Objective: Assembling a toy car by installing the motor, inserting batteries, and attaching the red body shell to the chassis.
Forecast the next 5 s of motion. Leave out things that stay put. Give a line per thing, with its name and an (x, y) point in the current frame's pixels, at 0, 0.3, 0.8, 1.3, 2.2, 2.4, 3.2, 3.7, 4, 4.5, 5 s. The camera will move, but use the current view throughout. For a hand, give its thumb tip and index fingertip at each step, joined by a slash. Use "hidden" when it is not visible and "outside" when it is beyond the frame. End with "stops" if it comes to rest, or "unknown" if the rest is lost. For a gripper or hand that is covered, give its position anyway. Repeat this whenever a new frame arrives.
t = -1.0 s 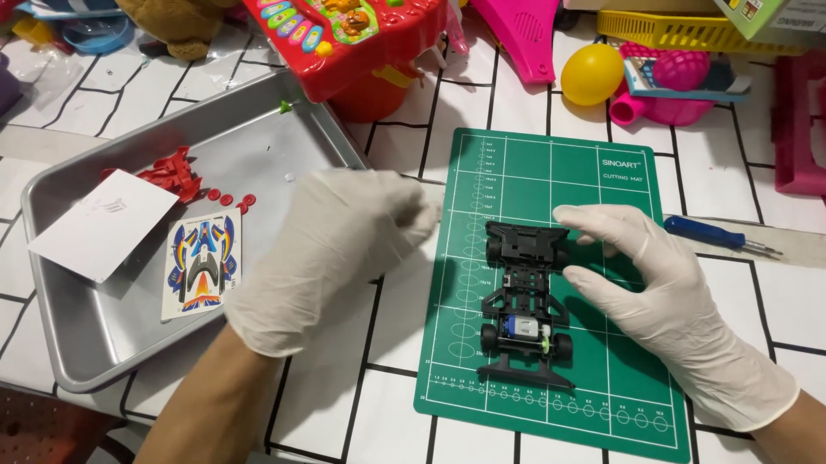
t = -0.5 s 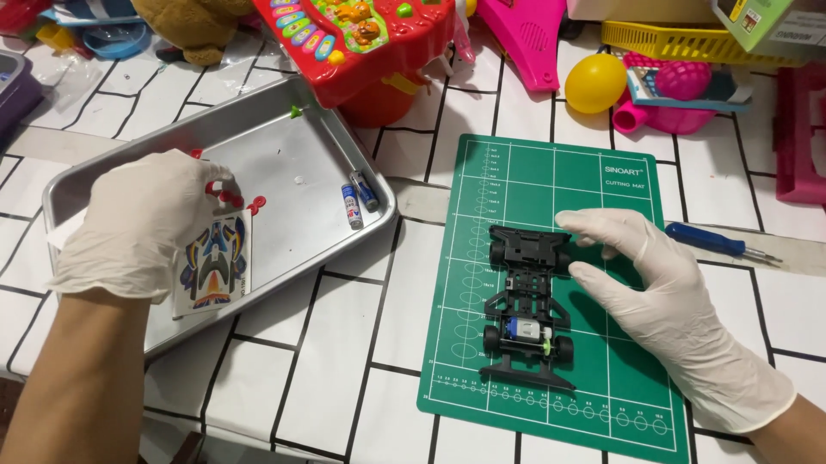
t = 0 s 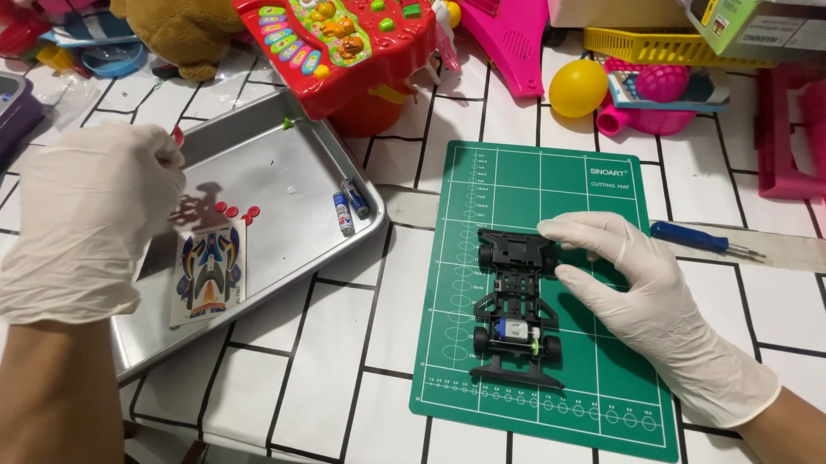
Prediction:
red toy car body shell: (177, 139) (184, 159) (457, 276) (553, 285) (539, 293) (535, 284) (518, 277) (514, 277) (513, 274) (513, 276) (512, 266)
black toy car chassis: (516, 304) (516, 304) (516, 304) (516, 304) (500, 314) (496, 298) (488, 279) (487, 276) (485, 275) (486, 279) (500, 270)
left hand: (149, 182)/(170, 179) (148, 128)/(162, 130) (393, 217)/(411, 203) (484, 214)/(498, 206) (494, 263)/(484, 229) (504, 247)/(483, 216) (487, 207)/(510, 202) (487, 210)/(514, 197) (484, 205)/(511, 195) (487, 209)/(512, 200) (523, 286)/(509, 193)
right hand: (559, 270)/(547, 232) (559, 268)/(547, 231) (535, 330)/(554, 270) (558, 340)/(557, 287) (596, 345)/(567, 305) (588, 343)/(560, 300) (557, 334)/(537, 292) (555, 334)/(535, 293) (548, 331)/(534, 289) (539, 335)/(536, 292) (535, 322)/(535, 286)

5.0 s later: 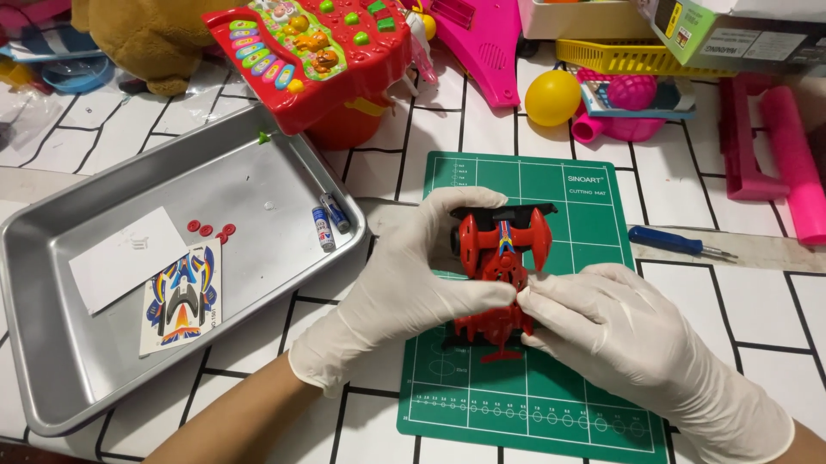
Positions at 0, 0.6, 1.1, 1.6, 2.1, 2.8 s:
red toy car body shell: (501, 280) (499, 283) (491, 285) stops
black toy car chassis: (488, 282) (489, 284) (489, 295) stops
left hand: (512, 298)/(494, 204) (509, 282)/(490, 210) (496, 269)/(476, 203) (490, 264)/(470, 209) (490, 264)/(467, 207) (488, 253)/(461, 195)
right hand: (524, 332)/(523, 296) (521, 339)/(519, 302) (521, 333)/(516, 290) (516, 334)/(509, 293) (518, 331)/(506, 293) (532, 321)/(518, 281)

